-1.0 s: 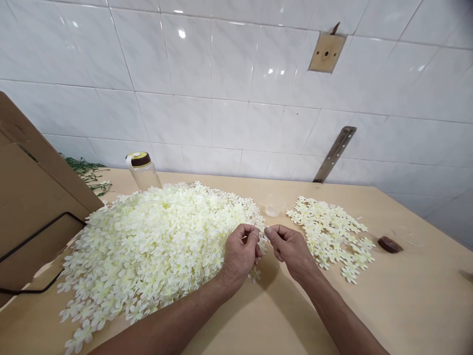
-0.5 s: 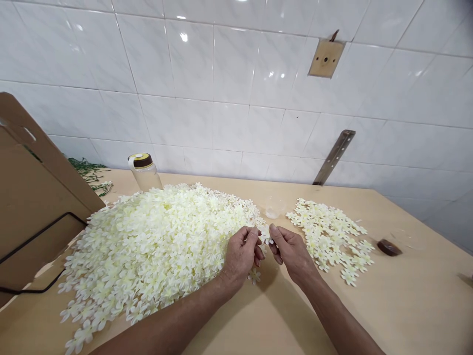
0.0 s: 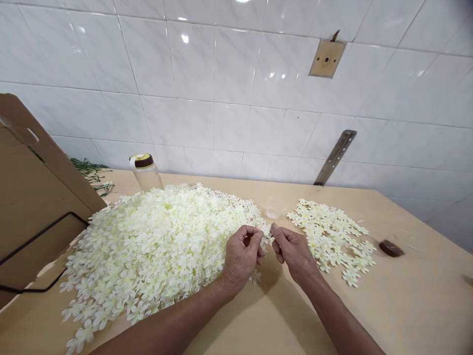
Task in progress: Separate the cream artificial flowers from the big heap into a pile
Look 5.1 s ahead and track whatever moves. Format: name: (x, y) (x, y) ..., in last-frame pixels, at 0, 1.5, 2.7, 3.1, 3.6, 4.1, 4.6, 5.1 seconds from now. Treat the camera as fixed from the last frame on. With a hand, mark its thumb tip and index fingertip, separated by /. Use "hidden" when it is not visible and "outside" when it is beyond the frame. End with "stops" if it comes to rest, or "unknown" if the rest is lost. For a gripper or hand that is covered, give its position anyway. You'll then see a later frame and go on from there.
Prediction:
left hand: (263, 232)/(262, 237) (257, 227)/(256, 236) (262, 230)/(260, 236) (254, 222)/(252, 227) (247, 218)/(248, 217) (262, 230)/(260, 238) (264, 228)/(261, 234) (252, 219)/(250, 221)

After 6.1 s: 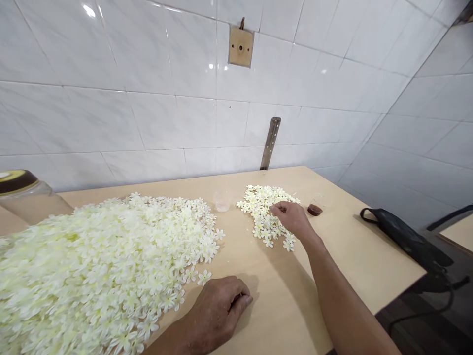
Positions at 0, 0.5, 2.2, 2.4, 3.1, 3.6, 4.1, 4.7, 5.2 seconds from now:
cream artificial flower: hidden hidden hidden hidden (274, 212) (252, 213) (202, 232) (205, 235) (208, 237)
left hand: (246, 299)/(248, 306) (244, 299)/(247, 305) (244, 289)/(245, 299) (242, 286)/(243, 294) (238, 291)/(241, 299) (225, 253)/(225, 269) (200, 226)/(204, 233) (200, 226)/(204, 239) (204, 231)/(202, 248)
right hand: (272, 208)/(274, 217) (260, 217)/(257, 216) (274, 206)/(274, 210) (276, 206)/(273, 208) (274, 209)/(274, 213) (248, 212)/(245, 214) (206, 237)/(195, 223) (208, 242)/(200, 228) (210, 243)/(206, 230)

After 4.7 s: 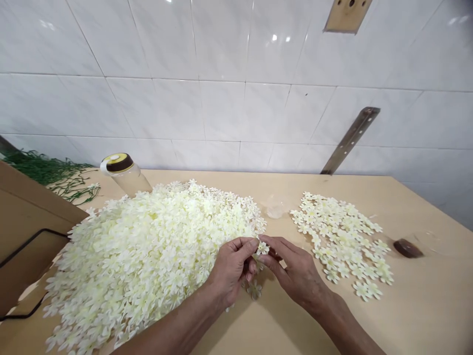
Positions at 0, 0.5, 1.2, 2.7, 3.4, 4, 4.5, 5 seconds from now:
cream artificial flower: (262, 248) (267, 251) (268, 254) (266, 254) (271, 257) (272, 263) (269, 256) (268, 256)
left hand: (260, 238)/(259, 249) (264, 244)/(258, 260) (265, 249)/(260, 266) (269, 251)/(265, 261) (271, 253)/(267, 261) (275, 261)/(264, 271) (270, 253)/(262, 267) (269, 253)/(264, 263)
right hand: (266, 257)/(259, 239) (268, 259)/(263, 241) (268, 259)/(258, 243) (270, 261)/(260, 235) (268, 261)/(265, 249) (269, 267)/(267, 264) (272, 261)/(261, 242) (268, 261)/(269, 261)

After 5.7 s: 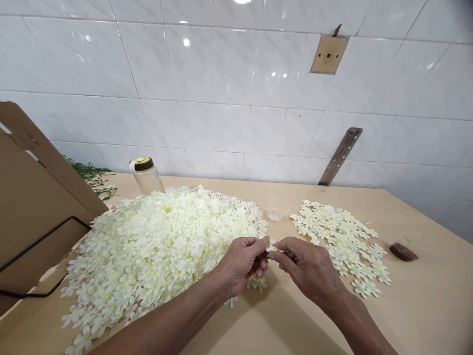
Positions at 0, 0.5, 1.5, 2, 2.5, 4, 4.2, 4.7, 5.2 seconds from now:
left hand: (272, 236)/(266, 254) (269, 234)/(263, 247) (270, 236)/(265, 251) (262, 228)/(262, 244) (261, 226)/(261, 242) (268, 234)/(266, 246) (266, 232)/(262, 248) (272, 236)/(268, 250) (268, 237)/(266, 244)
right hand: (273, 251)/(275, 255) (271, 250)/(263, 232) (269, 249)/(263, 225) (275, 242)/(280, 261) (280, 237)/(277, 250) (268, 246)/(270, 252) (267, 249)/(268, 236) (269, 248)/(269, 250) (268, 249)/(264, 236)

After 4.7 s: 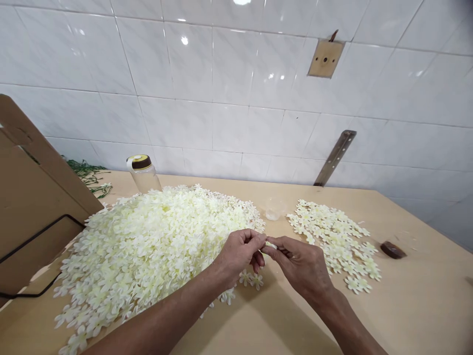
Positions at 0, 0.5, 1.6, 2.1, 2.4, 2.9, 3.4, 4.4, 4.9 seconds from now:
left hand: (270, 235)/(266, 249) (266, 236)/(263, 242) (263, 237)/(260, 250) (260, 233)/(262, 247) (258, 234)/(258, 243) (260, 237)/(258, 245) (260, 238)/(259, 246) (262, 239)/(259, 245) (264, 241)/(260, 248)
right hand: (267, 246)/(267, 248) (265, 247)/(262, 235) (267, 246)/(263, 248) (270, 241)/(275, 258) (266, 245)/(259, 240) (268, 243)/(263, 243) (268, 243)/(260, 234) (286, 226)/(281, 233) (277, 234)/(273, 230)

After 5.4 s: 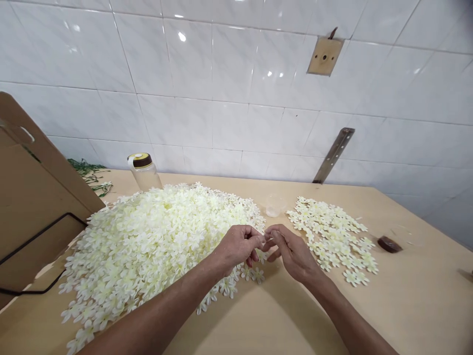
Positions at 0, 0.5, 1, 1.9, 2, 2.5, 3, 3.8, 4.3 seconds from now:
left hand: (265, 240)/(264, 246) (274, 236)/(268, 246) (267, 228)/(262, 240) (267, 231)/(265, 244) (268, 232)/(265, 243) (267, 232)/(262, 241) (267, 232)/(263, 242) (269, 235)/(265, 244) (264, 235)/(262, 245)
right hand: (274, 232)/(266, 236) (267, 246)/(261, 219) (270, 234)/(269, 240) (266, 239)/(263, 239) (267, 238)/(265, 241) (268, 235)/(264, 235) (268, 236)/(265, 239) (269, 236)/(268, 241) (266, 239)/(264, 232)

